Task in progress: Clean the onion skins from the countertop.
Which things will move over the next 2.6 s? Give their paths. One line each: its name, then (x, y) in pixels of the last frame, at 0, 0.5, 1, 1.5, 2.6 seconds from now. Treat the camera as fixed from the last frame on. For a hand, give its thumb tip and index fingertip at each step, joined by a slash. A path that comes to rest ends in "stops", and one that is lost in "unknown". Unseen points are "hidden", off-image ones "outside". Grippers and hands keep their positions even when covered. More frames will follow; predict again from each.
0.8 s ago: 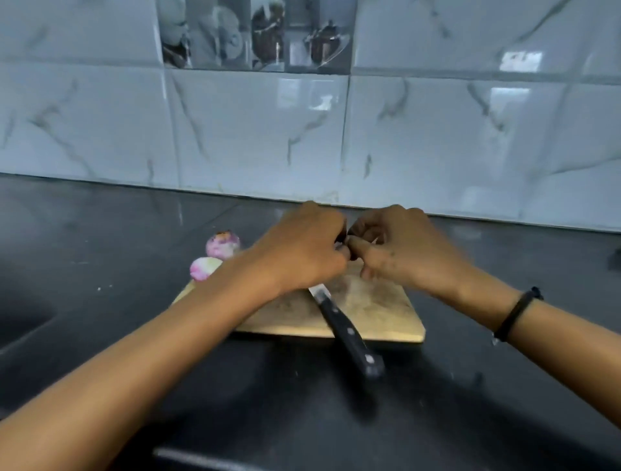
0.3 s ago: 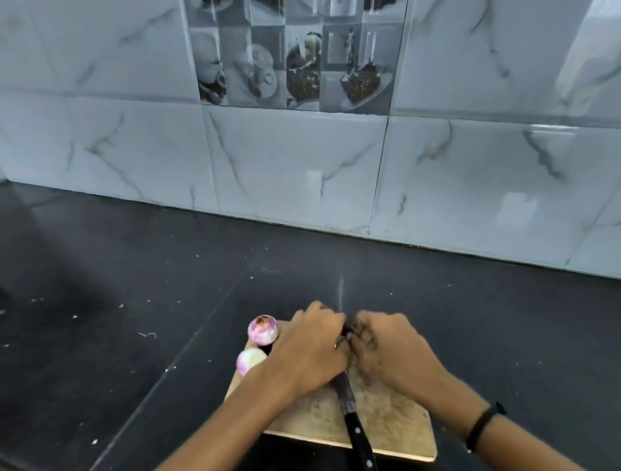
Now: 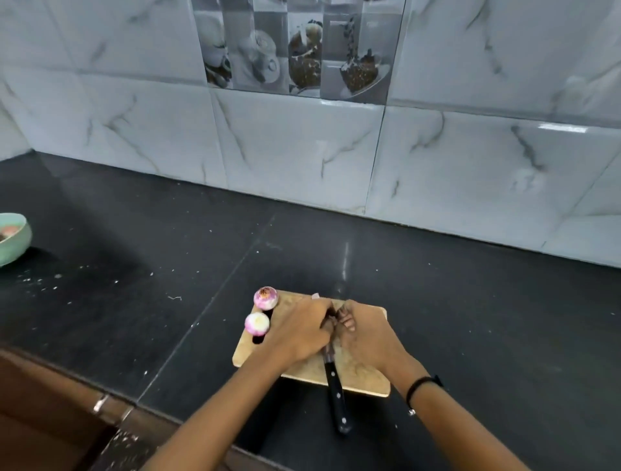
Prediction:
wooden cutting board: (312, 355) (312, 355) (312, 355) (313, 340) (360, 308)
black-handled knife: (331, 367) (329, 360) (344, 359) (347, 359) (391, 326)
peeled pink onion with brown top: (266, 298) (266, 298) (266, 298) (266, 295) (324, 267)
peeled whitish onion: (257, 323) (257, 323) (257, 323) (263, 323) (315, 285)
left hand: (327, 320)/(329, 317) (275, 291)/(285, 287) (256, 286)/(267, 276) (260, 296)/(257, 286) (325, 269)/(316, 252)
right hand: (334, 322)/(341, 331) (314, 354)/(333, 333) (345, 334)/(347, 334) (344, 337)/(371, 331) (390, 310)/(402, 302)

